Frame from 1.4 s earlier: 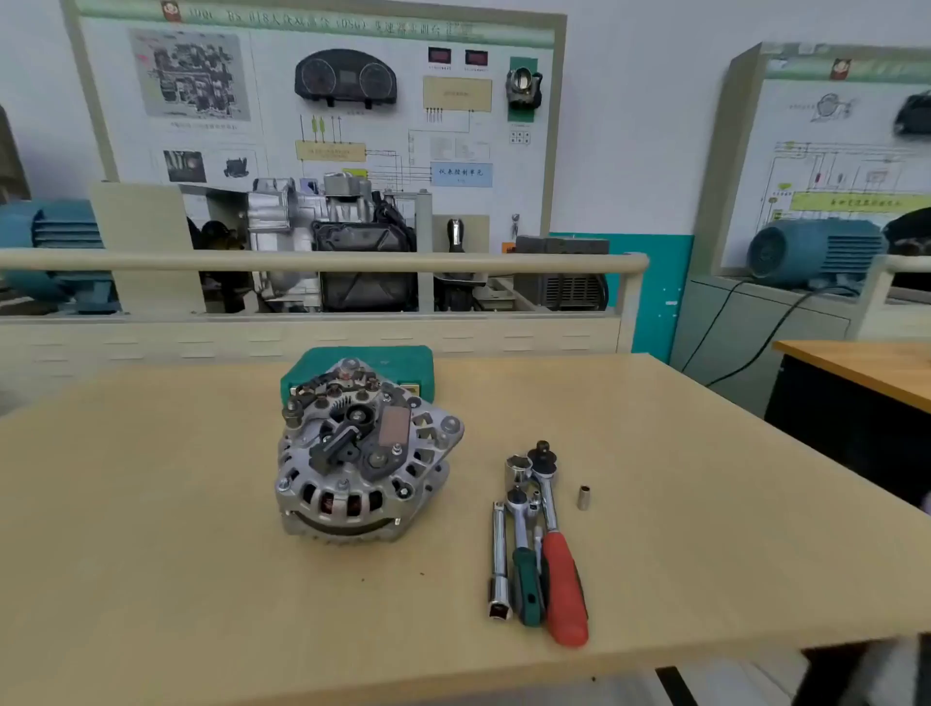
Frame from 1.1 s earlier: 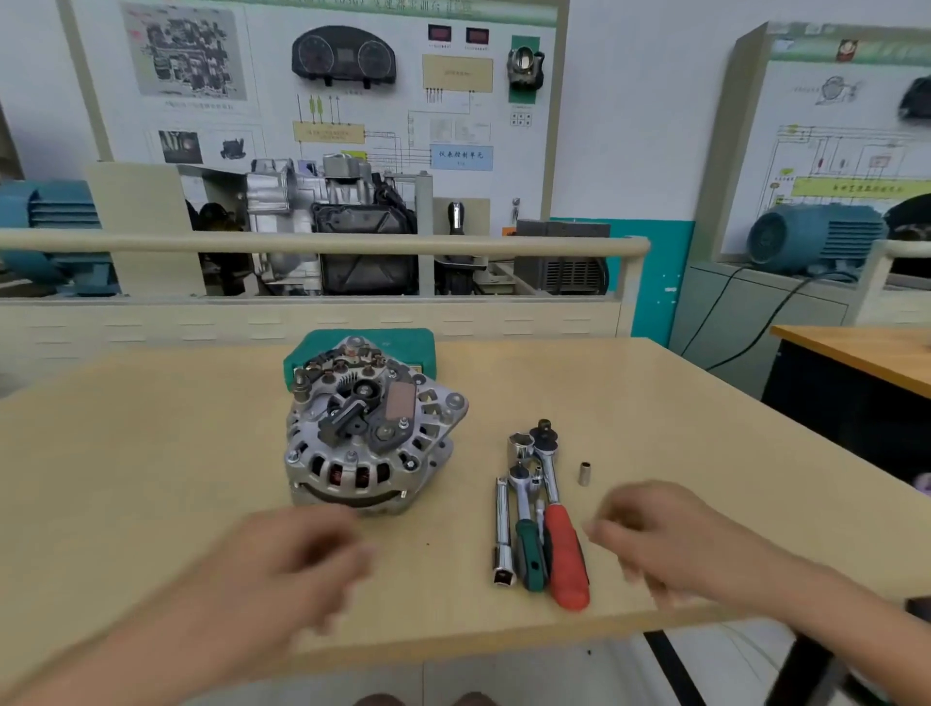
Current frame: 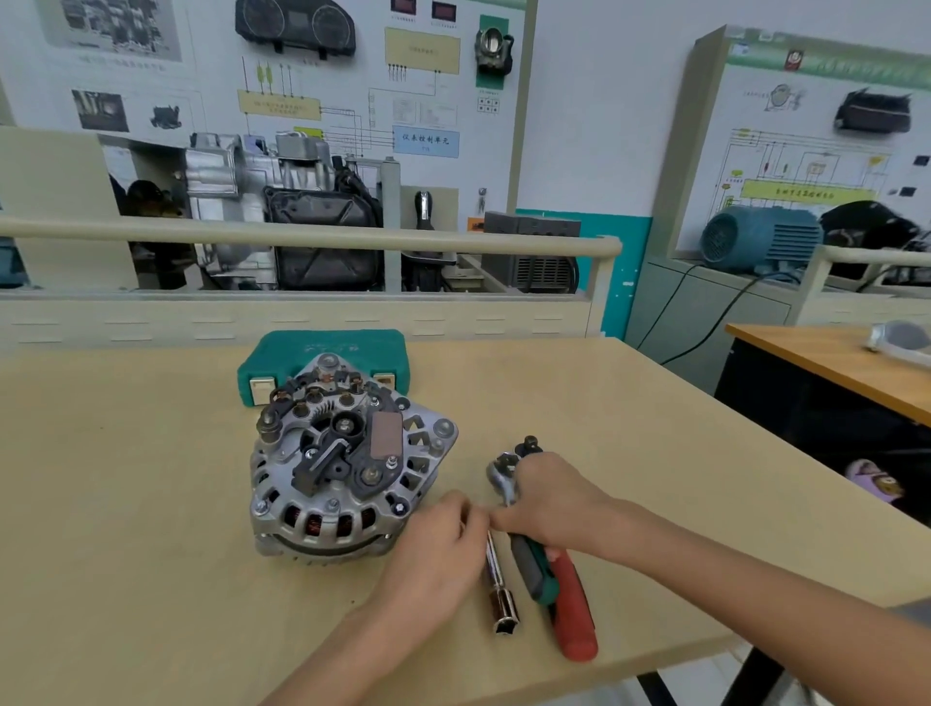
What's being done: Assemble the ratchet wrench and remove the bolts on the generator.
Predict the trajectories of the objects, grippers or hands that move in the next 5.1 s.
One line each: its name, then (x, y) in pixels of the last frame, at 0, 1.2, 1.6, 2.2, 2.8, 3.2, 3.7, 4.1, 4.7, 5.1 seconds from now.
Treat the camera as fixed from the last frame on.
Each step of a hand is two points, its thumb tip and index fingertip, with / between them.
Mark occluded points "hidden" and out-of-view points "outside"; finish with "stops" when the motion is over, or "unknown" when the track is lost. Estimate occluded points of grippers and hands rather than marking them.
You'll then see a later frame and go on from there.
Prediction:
green-handled ratchet wrench: (521, 533) (439, 590) (439, 586) (432, 586) (429, 590) (428, 593) (434, 596) (433, 601) (426, 591) (381, 564)
short chrome extension bar: (537, 557) (537, 557) (537, 557) (537, 557) (537, 557) (537, 557) (535, 580) (531, 553) (534, 512) (472, 465)
small chrome socket: hidden (530, 468) (524, 517) stops
small chrome socket: hidden hidden hidden (527, 468) hidden hidden hidden hidden (514, 465) (498, 443)
left hand: (483, 498)/(480, 536) (484, 504)/(487, 523) (483, 503)/(485, 517) (475, 503)/(479, 515) (471, 508)/(475, 521) (470, 511)/(475, 525) (475, 517)/(479, 528) (474, 519)/(477, 527) (479, 499)/(477, 488) (438, 481)/(439, 463)
right hand: (492, 505)/(525, 511) (517, 471)/(531, 478) (510, 521)/(515, 514) (522, 473)/(543, 484) (515, 558)/(547, 538) (516, 583)/(550, 547) (517, 550)/(524, 541) (498, 545)/(516, 547) (508, 488)/(501, 463) (461, 443)/(454, 435)

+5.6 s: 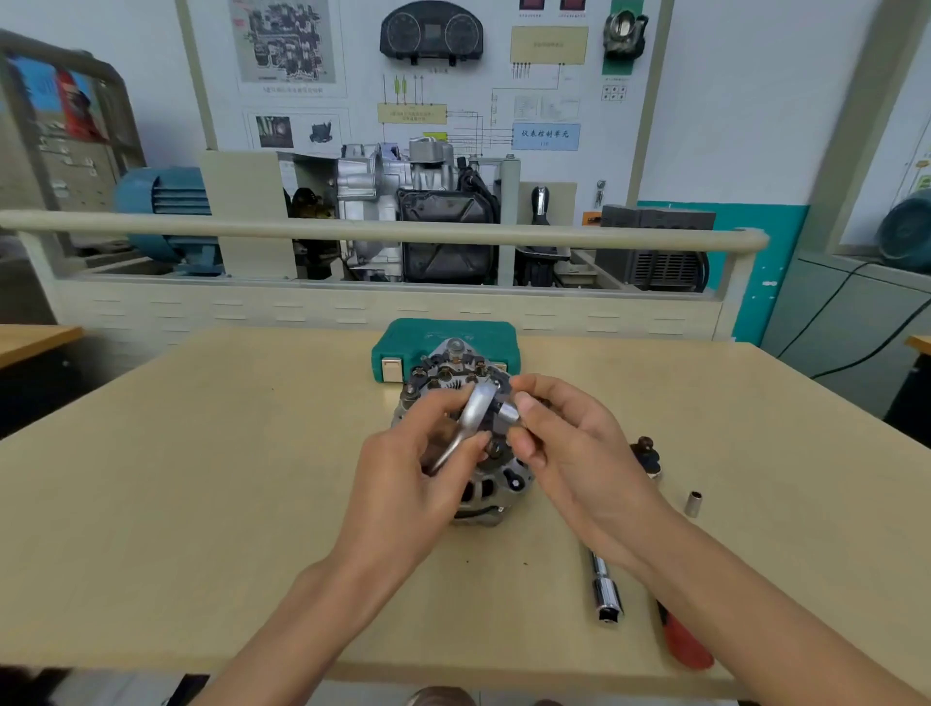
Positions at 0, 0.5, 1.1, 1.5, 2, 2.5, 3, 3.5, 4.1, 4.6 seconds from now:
green-handled ratchet wrench: (429, 480) (414, 473) (436, 466) (445, 470) (452, 474) (463, 450) (599, 377) (593, 346) (610, 340) (602, 339)
short chrome extension bar: (512, 418) (504, 390) (504, 384) (509, 392) (506, 384) (486, 335) (510, 326) (487, 348) (509, 355) (496, 360)
small chrome socket: hidden hidden (533, 388) (533, 389) (530, 383) (508, 333) (487, 341) (474, 369) (499, 374) (495, 376)
left hand: (487, 433)/(496, 401) (479, 385)/(485, 366) (499, 376)/(485, 391) (511, 390)/(491, 406) (507, 376)/(492, 400) (468, 304)/(489, 322) (437, 285)/(475, 291) (410, 369)/(443, 355) (420, 367)/(455, 345) (485, 363)/(501, 361)
right hand: (511, 395)/(497, 387) (532, 382)/(510, 367) (527, 362)/(511, 344) (526, 361)/(512, 342) (526, 358)/(517, 335) (514, 309)/(471, 333) (507, 298)/(526, 327) (485, 321)/(525, 327) (511, 331)/(541, 334) (483, 323)/(515, 331)

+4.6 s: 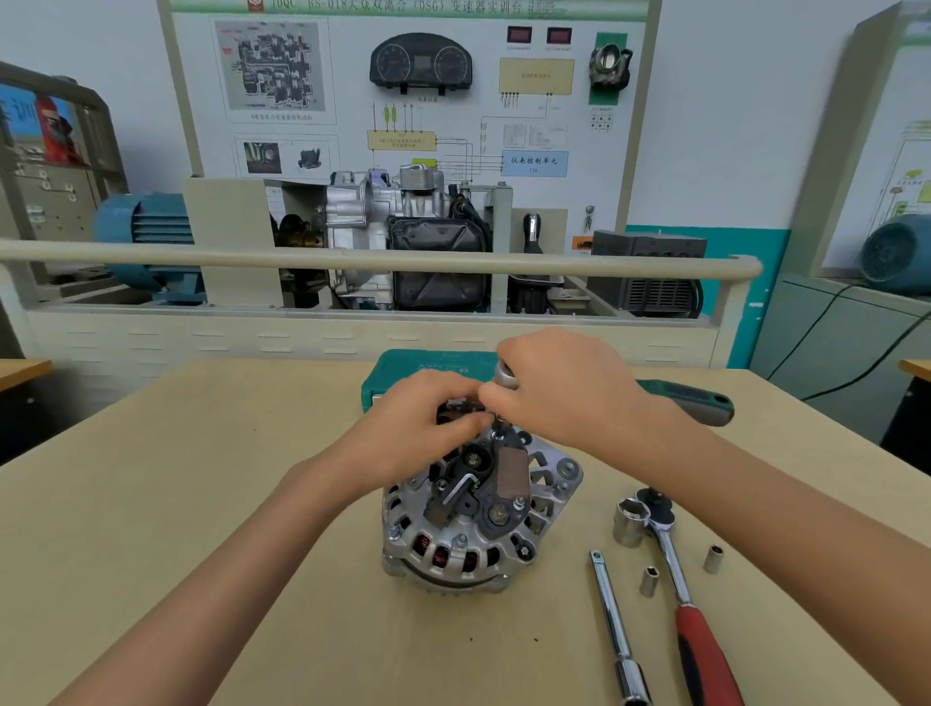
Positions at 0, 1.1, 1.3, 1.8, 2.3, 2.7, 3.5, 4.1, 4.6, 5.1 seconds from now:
green-handled ratchet wrench: (618, 390) (609, 353) (577, 330) (589, 351) (585, 381) (565, 345) (605, 415) (563, 333) (598, 375) (586, 351)
small chrome socket: (500, 429) (519, 430) hidden hidden hidden hidden hidden hidden hidden hidden
silver generator (alternator): (470, 492) (481, 491) (473, 491) (464, 494) (453, 494) (449, 493) (464, 494) stops
left hand: (488, 414)/(506, 412) (514, 424)/(530, 423) (507, 425)/(522, 419) (496, 426)/(506, 427) (472, 425)/(491, 427) (471, 425)/(490, 415) (485, 426)/(491, 435) (491, 428)/(489, 432) (489, 426)/(484, 432) (500, 426)/(508, 427)
right hand: (486, 371)/(522, 381) (506, 382)/(531, 381) (494, 377)/(522, 385) (461, 359)/(496, 374) (448, 343)/(465, 348) (430, 359)/(461, 363) (495, 352)/(493, 334) (454, 364)/(488, 381) (469, 343)/(476, 360) (460, 358)/(499, 385)

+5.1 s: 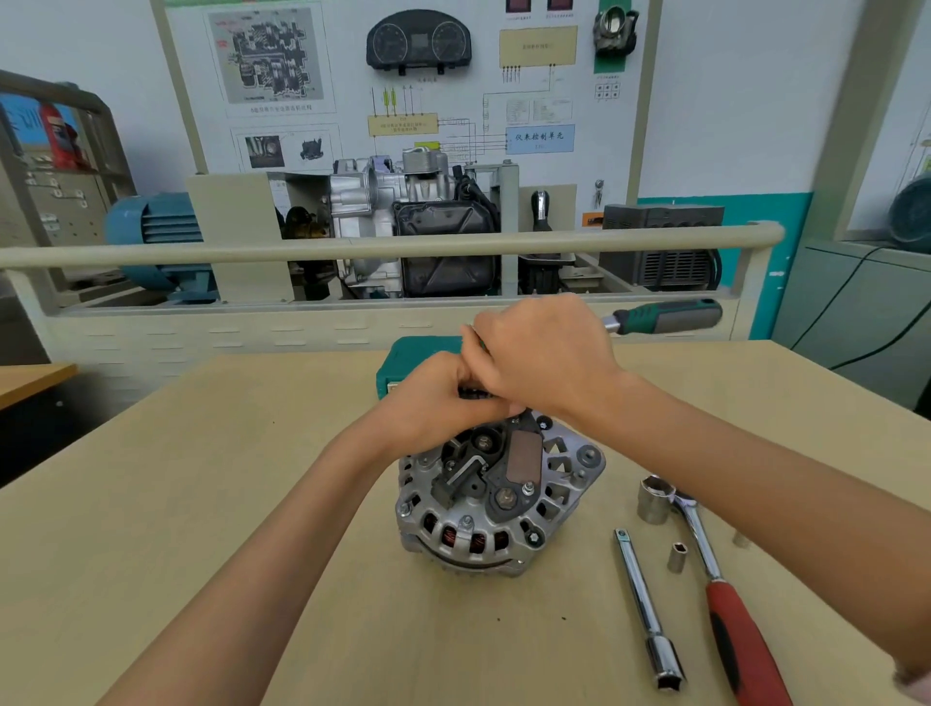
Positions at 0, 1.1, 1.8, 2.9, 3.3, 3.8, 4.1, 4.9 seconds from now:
green-handled ratchet wrench: (604, 325) (611, 327) (625, 369) (627, 359) (617, 317) (641, 360) (628, 335) (613, 360)
left hand: (518, 406)/(526, 406) (521, 406)/(533, 396) (513, 404)/(499, 420) (524, 400)/(513, 409) (539, 404)/(555, 394) (533, 401)/(539, 408) (531, 402)/(536, 397) (507, 407)/(501, 418)
right hand: (474, 339)/(515, 364) (477, 327)/(488, 322) (500, 327)/(517, 283) (505, 332)/(511, 321) (507, 338)/(484, 322) (518, 329)/(531, 345) (507, 325)/(515, 328) (482, 336)/(494, 347)

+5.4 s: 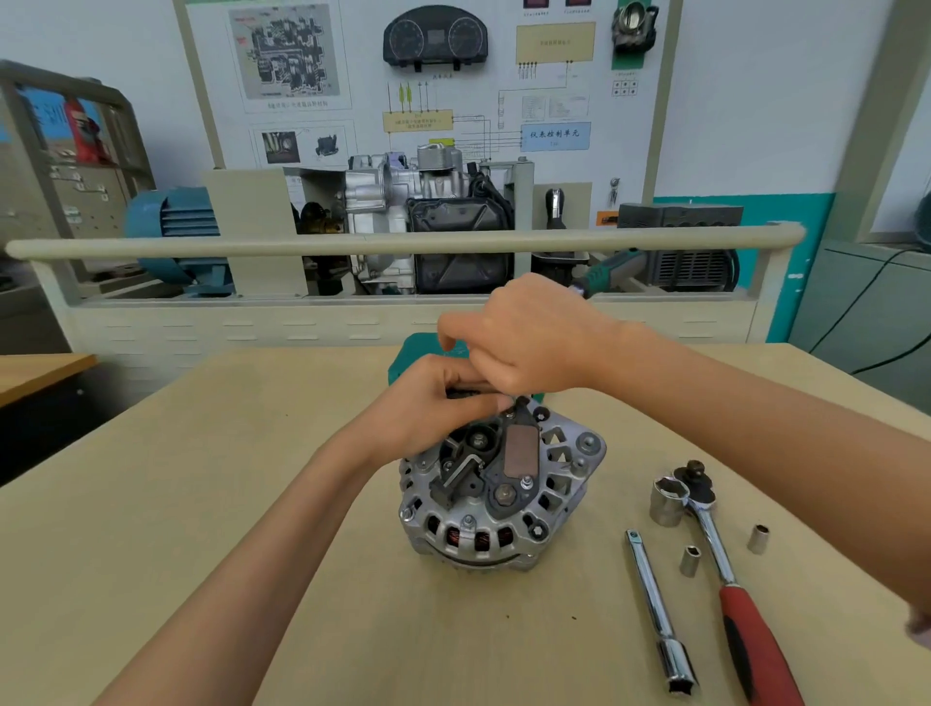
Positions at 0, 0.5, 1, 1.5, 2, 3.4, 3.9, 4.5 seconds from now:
green-handled ratchet wrench: (570, 296) (608, 346) (572, 291) (609, 346) (560, 295) (624, 336) (625, 343) (624, 343)
left hand: (509, 400)/(525, 395) (508, 400)/(487, 420) (514, 403)/(509, 405) (504, 405)/(507, 422) (506, 401)/(487, 396) (495, 390)/(521, 364) (489, 389)/(522, 369) (484, 390)/(517, 374)
right hand: (462, 333)/(442, 326) (481, 328)/(494, 339) (463, 345)/(496, 353) (482, 325)/(480, 308) (450, 346)/(457, 347) (507, 310)/(503, 277) (511, 313)/(505, 284) (502, 321)/(499, 293)

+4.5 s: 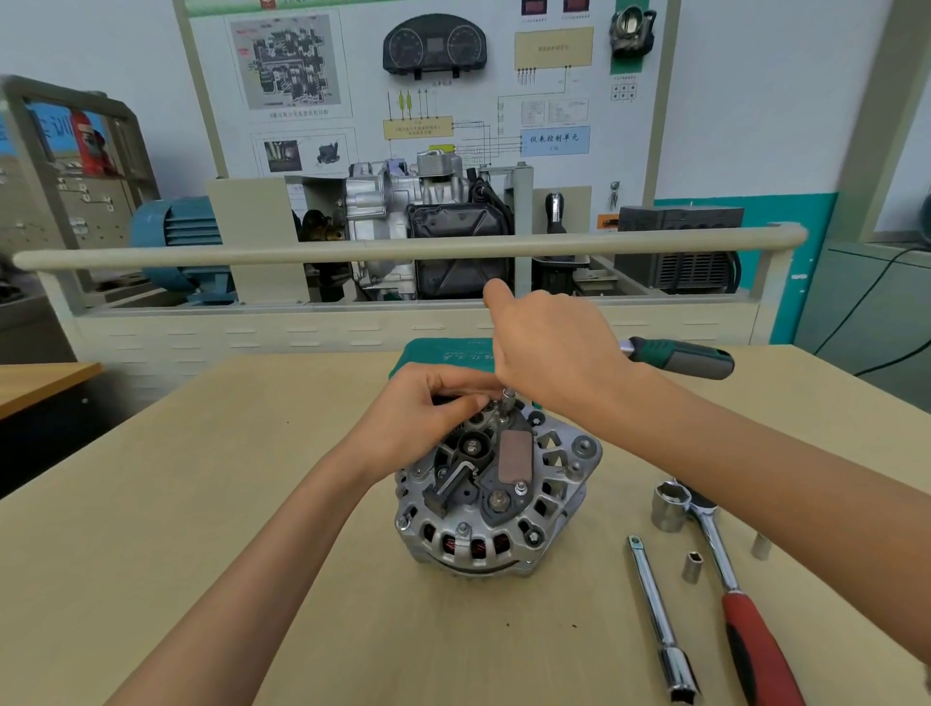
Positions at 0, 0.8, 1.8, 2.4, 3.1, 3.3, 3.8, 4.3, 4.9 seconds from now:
green-handled ratchet wrench: (621, 348) (579, 303) (568, 300) (616, 332) (622, 356) (622, 368) (585, 300) (639, 394) (596, 306)
left hand: (482, 396)/(514, 379) (516, 409)/(527, 411) (506, 411)/(514, 414) (522, 411)/(499, 423) (508, 409)/(481, 415) (501, 411)/(473, 424) (529, 409)/(533, 405) (520, 411)/(503, 424) (528, 409)/(538, 406)
right hand: (499, 327)/(496, 299) (487, 356)/(482, 350) (466, 362)/(469, 360) (491, 340)/(486, 325) (492, 330)/(492, 278) (502, 330)/(505, 276) (481, 348)/(448, 331) (506, 348)/(518, 282) (503, 362)/(480, 355)

